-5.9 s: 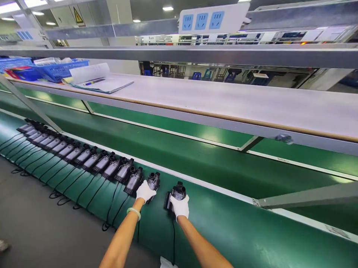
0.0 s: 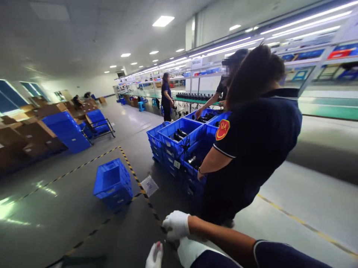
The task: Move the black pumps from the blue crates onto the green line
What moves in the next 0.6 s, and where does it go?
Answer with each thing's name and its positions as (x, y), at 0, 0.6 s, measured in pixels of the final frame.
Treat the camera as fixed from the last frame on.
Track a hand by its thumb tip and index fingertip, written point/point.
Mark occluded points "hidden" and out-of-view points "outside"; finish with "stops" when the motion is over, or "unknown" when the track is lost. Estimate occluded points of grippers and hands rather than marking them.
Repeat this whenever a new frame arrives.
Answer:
left hand: (166, 235)/(163, 235) (150, 164)/(150, 164)
right hand: (169, 238)/(167, 232) (169, 151)/(170, 150)

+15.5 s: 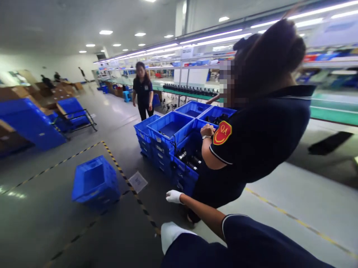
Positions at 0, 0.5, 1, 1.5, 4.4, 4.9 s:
black pump with cord: hidden (166, 135) (166, 135) (167, 135) outside outside
right hand: (168, 199)/(168, 200) (177, 147)/(179, 147) (173, 146)/(174, 147) (165, 142)/(164, 147) unknown

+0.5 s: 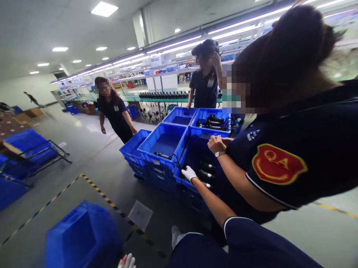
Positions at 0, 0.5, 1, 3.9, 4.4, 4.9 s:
black pump with cord: (163, 156) (163, 156) (163, 155) outside outside outside
left hand: (116, 254)/(117, 247) (136, 169)/(136, 168) (159, 155)/(159, 154) outside outside/(348, 150) (339, 108)/(331, 109)
right hand: (182, 169)/(183, 167) (176, 168)/(177, 170) (167, 169)/(167, 175) unknown

